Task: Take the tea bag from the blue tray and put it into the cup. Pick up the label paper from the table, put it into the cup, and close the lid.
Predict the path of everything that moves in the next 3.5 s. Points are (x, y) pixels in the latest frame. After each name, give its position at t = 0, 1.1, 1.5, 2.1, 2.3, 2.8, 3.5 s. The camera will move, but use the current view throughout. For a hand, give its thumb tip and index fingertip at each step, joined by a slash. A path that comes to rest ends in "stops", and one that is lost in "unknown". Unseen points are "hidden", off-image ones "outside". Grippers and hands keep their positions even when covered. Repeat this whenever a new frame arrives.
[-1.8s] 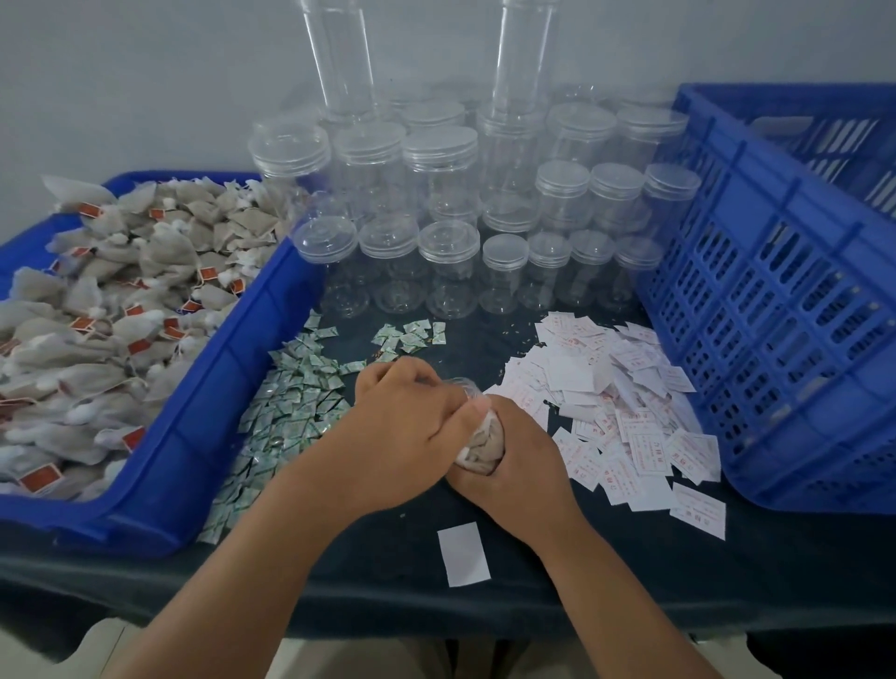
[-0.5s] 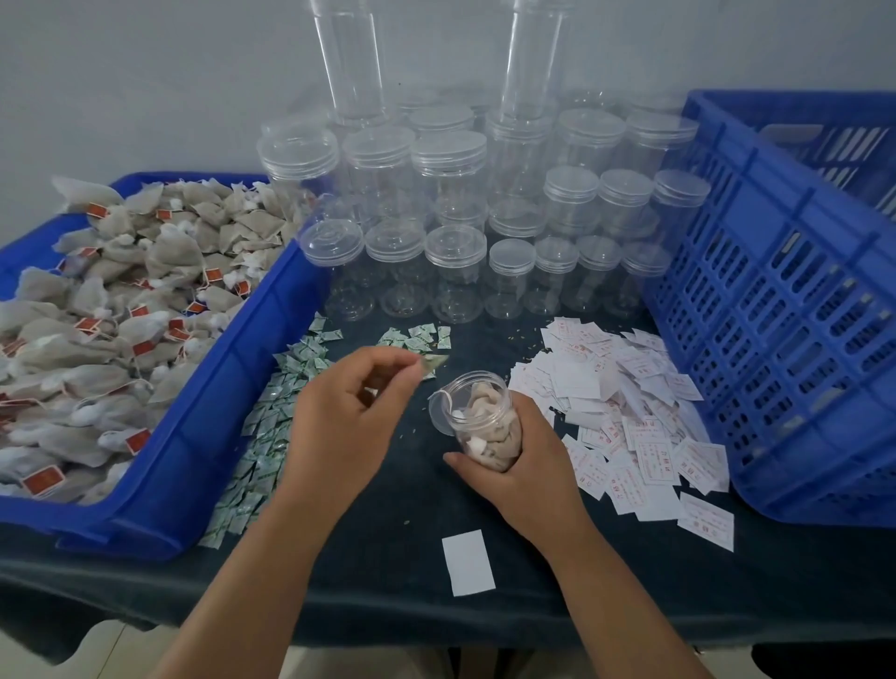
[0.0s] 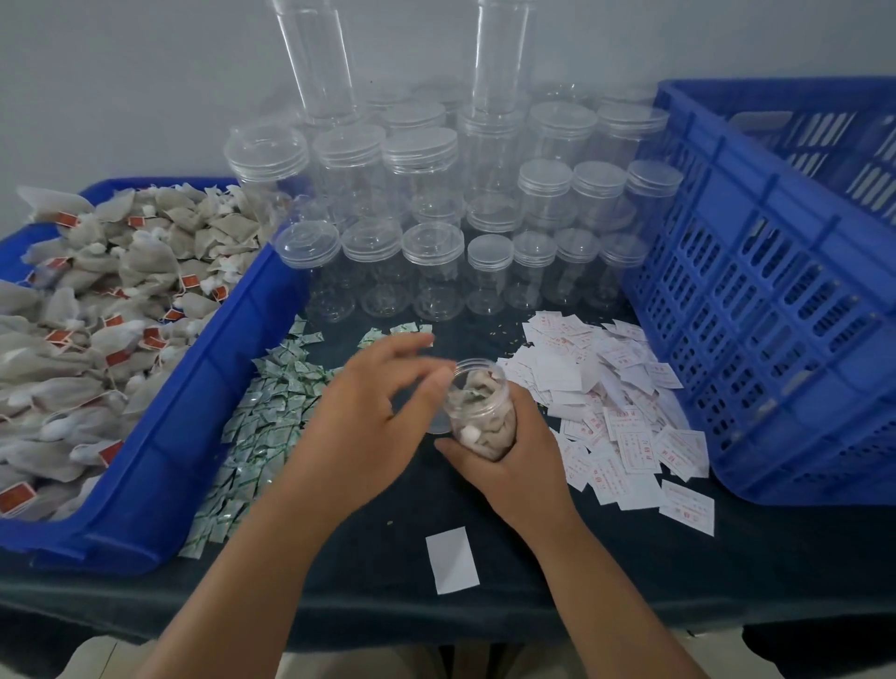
small clear plastic jar: (482, 412) (499, 403) (482, 418) (489, 410) (489, 409) (466, 421) (478, 433)
round clear jar lid: (438, 417) (438, 417) (438, 417) (438, 417) (428, 405) (424, 368) (471, 408)
white paper label: (452, 560) (423, 340) (482, 401) (486, 391) (486, 390) (453, 403) hidden
small green sachet: (480, 391) (501, 382) hidden hidden hidden hidden hidden
left hand: (439, 368)/(454, 368) (398, 333)/(403, 336) (454, 394)/(480, 398) (440, 419)/(422, 396) (427, 385)/(420, 393) (430, 356)/(440, 329) (529, 450)/(492, 390)
right hand: (439, 442)/(476, 391) (458, 426)/(496, 387) (438, 444)/(471, 393) (447, 438)/(481, 387) (447, 439)/(483, 388) (435, 450)/(463, 416) (442, 459)/(452, 408)

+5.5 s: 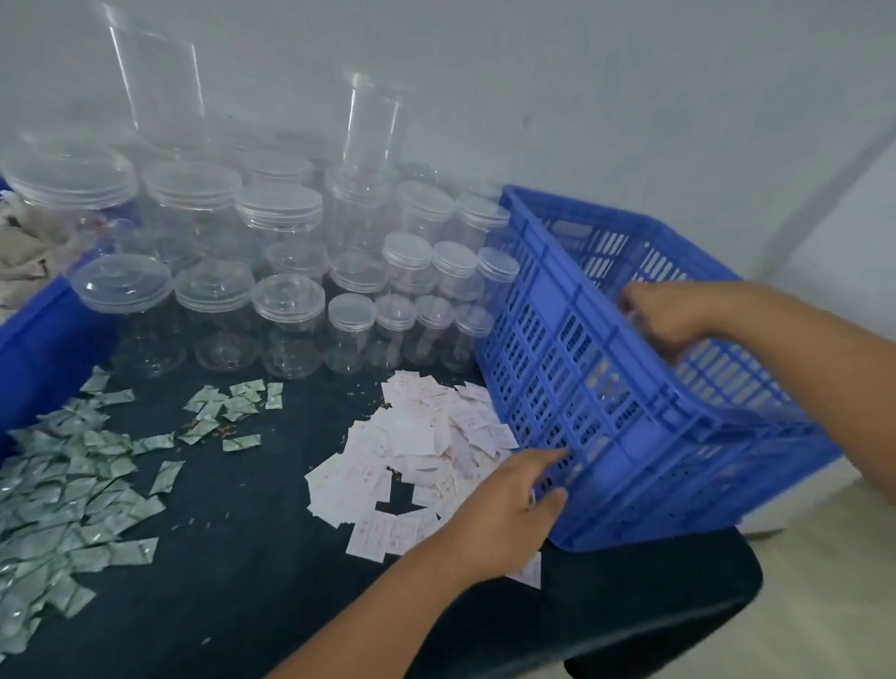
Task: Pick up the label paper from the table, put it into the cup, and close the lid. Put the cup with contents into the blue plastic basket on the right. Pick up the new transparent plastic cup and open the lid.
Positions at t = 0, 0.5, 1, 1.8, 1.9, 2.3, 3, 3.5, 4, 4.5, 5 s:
small clear plastic jar: (347, 339) (347, 339) (347, 339) (347, 339) (347, 339) (344, 359) (310, 489) (303, 499) (340, 467) (328, 474) (326, 473)
round clear jar lid: (351, 311) (351, 311) (351, 311) (351, 311) (351, 311) (349, 333) (322, 438) (255, 469) (259, 489) (189, 533) (189, 533)
left hand: (561, 486)/(564, 448) (527, 457)/(541, 447) (496, 456)/(514, 455) (302, 474)/(277, 510) (306, 479)/(274, 515) (295, 468)/(273, 495) (310, 490)/(290, 422) (268, 425)/(228, 479) (273, 429)/(246, 464) outside outside

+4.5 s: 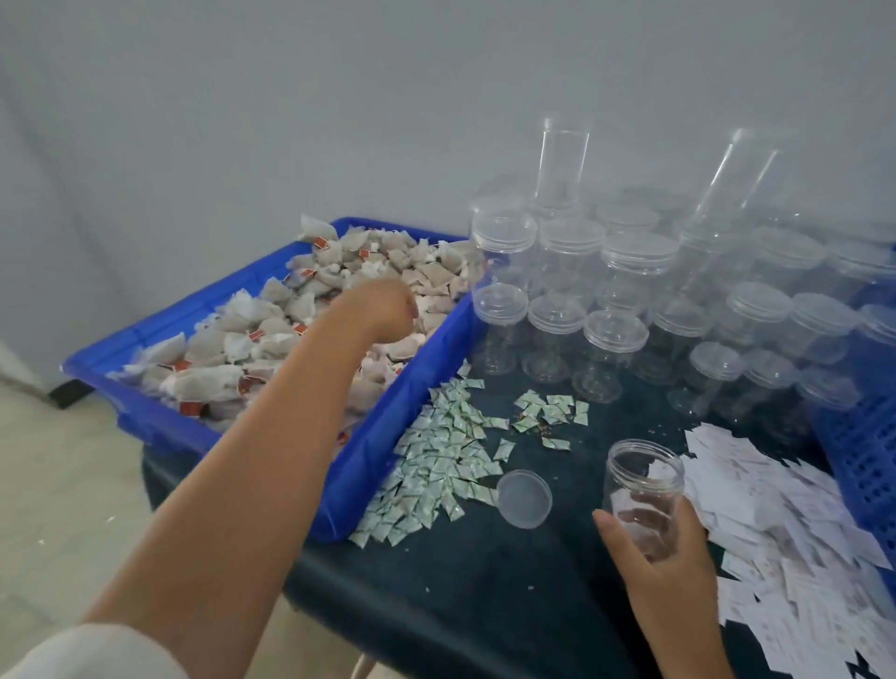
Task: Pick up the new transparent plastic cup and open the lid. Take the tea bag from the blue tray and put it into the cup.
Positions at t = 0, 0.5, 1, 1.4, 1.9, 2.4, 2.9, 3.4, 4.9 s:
small clear plastic jar: (643, 497) (640, 496) (639, 497) (600, 503) (611, 504) (604, 502) (611, 500) (611, 500) (600, 512)
bunch of white tea bags: hidden hidden (388, 324) (567, 423) (632, 505) (615, 517) (618, 513) (618, 511) (619, 538)
white tea bag with red tag: hidden hidden hidden hidden hidden hidden hidden (442, 291) (608, 502)
left hand: (402, 316)/(412, 317) (384, 350)/(386, 351) (380, 310)/(397, 305) (595, 408)/(596, 402) (617, 447)/(648, 444) (380, 375)/(398, 368) (390, 364)/(400, 369) (414, 280)/(422, 275) (607, 482)/(614, 480)
right hand: (596, 523)/(626, 488) (595, 520)/(623, 489) (595, 518)/(624, 487) (559, 534)/(595, 494) (580, 527)/(613, 493) (577, 536)/(601, 497) (580, 531)/(601, 495) (579, 530)/(604, 492) (571, 531)/(605, 495)

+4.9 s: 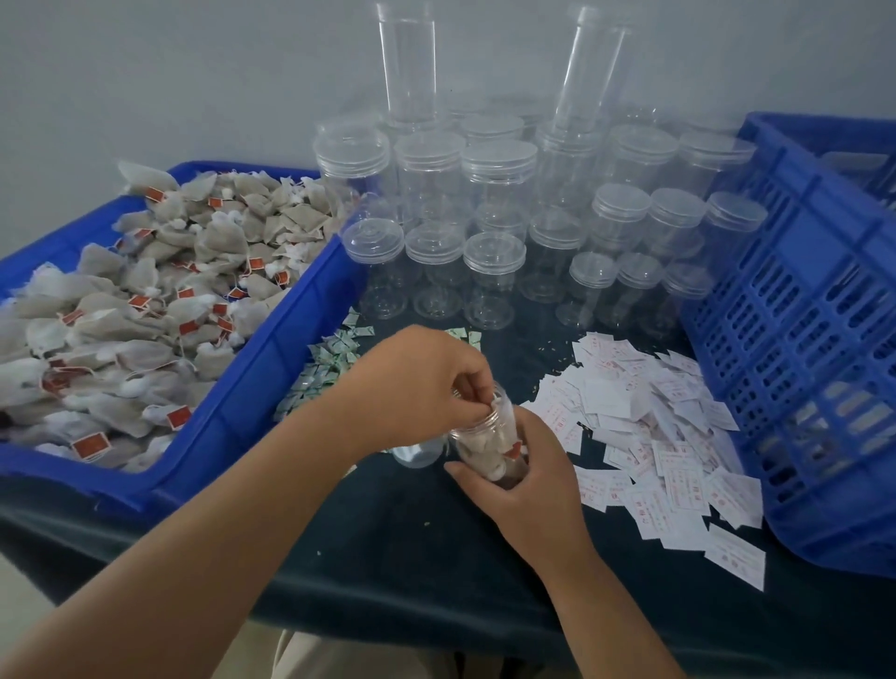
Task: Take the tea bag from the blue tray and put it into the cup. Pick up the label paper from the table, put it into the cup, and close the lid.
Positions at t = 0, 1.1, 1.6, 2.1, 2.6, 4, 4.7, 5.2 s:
small clear plastic jar: (489, 437) (505, 419) (497, 433) (657, 443) (635, 442) (564, 422) (559, 421) (551, 427)
bunch of white tea bags: (498, 459) (508, 444) (502, 456) (649, 467) (630, 465) (565, 444) (559, 446) (552, 452)
white tea bag with red tag: (483, 427) (505, 405) (497, 435) (662, 443) (638, 441) (565, 426) (559, 427) (550, 434)
small green sachet: hidden (426, 354) (500, 416) (666, 424) (645, 424) (569, 400) (547, 398) (535, 405)
white paper label: hidden hidden hidden hidden (546, 407) (518, 394) (569, 397) (555, 406)
left hand: (481, 407)/(486, 404) (446, 349)/(441, 351) (503, 407)/(499, 412) (550, 441)/(530, 415) (567, 430)/(555, 419) (563, 373)/(578, 359) (511, 393)/(517, 392) (524, 395)/(526, 388)
right hand: (451, 463)/(484, 420) (466, 449)/(497, 411) (456, 456)/(491, 411) (600, 450)/(647, 424) (585, 459)/(627, 423) (521, 438)/(556, 407) (519, 440)/(556, 408) (511, 450)/(548, 411)

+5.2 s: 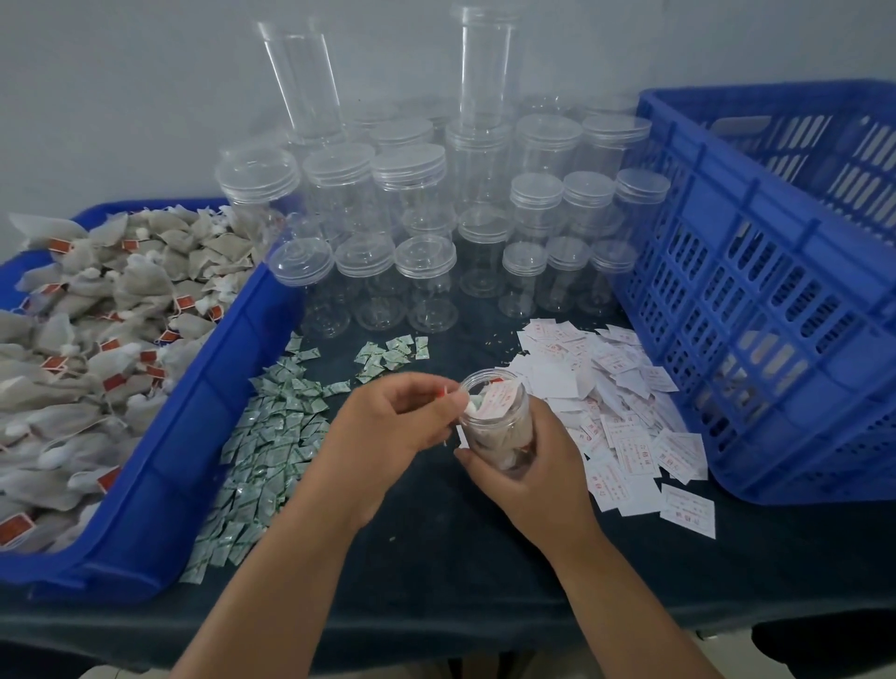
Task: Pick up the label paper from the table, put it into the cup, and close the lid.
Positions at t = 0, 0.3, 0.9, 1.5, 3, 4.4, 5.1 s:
small clear plastic jar: (497, 420) (493, 423) (488, 427) (493, 424) (487, 442) (488, 461) (487, 486)
round clear jar lid: hidden hidden hidden hidden (450, 416) (479, 435) (475, 434)
bunch of white tea bags: (501, 444) (498, 447) (497, 448) (497, 449) (494, 460) hidden (492, 517)
white tea bag with red tag: (497, 427) (493, 430) (493, 431) (493, 431) hidden hidden (484, 476)
white paper label: (498, 399) (495, 401) (494, 402) (492, 404) (475, 396) hidden (470, 427)
left hand: (462, 394)/(463, 387) (468, 387)/(476, 359) (505, 428)/(476, 431) (448, 383)/(468, 374) (480, 431)/(459, 348) (519, 443)/(492, 391) (497, 444)/(471, 375)
right hand: (461, 450)/(493, 405) (454, 451)/(490, 408) (457, 454)/(483, 417) (457, 456)/(487, 413) (450, 470)/(469, 441) (448, 480)/(471, 450) (470, 494)/(452, 462)

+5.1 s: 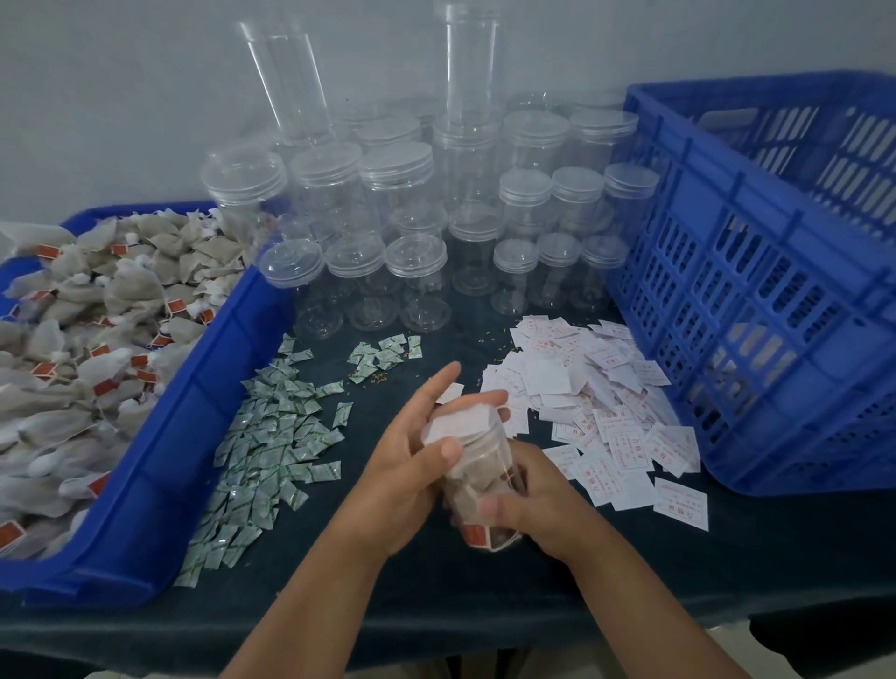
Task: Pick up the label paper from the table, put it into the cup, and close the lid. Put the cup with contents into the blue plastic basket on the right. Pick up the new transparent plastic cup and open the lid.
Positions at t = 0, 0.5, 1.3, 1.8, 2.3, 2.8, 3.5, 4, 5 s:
small clear plastic jar: (479, 483) (468, 465) (871, 106) hidden hidden hidden hidden hidden hidden
round clear jar lid: (463, 431) (467, 426) outside hidden hidden hidden hidden hidden hidden
bunch of white tea bags: (484, 514) (601, 390) (831, 146) hidden hidden hidden hidden hidden hidden
white tea bag with red tag: (476, 473) (600, 354) (876, 88) hidden hidden hidden hidden hidden hidden
white paper label: (461, 424) (467, 423) outside hidden hidden hidden hidden hidden hidden
small clear plastic jar: (524, 211) (524, 211) (524, 211) (524, 211) (524, 211) (517, 206) (542, 295) (466, 439) (492, 422)
round clear jar lid: (525, 186) (525, 186) (525, 186) (525, 186) (525, 186) (511, 180) (538, 255) (452, 389) (375, 427)
left hand: (486, 441)/(461, 373) (486, 455)/(456, 375) (524, 369)/(530, 387) (551, 388)/(539, 409) (552, 388)/(533, 414) (547, 388)/(528, 416) (454, 348)/(487, 373) (495, 395)/(459, 338) (377, 375)/(364, 372)
right hand: (462, 491)/(445, 460) (444, 511)/(440, 436) (843, 86)/outside unknown

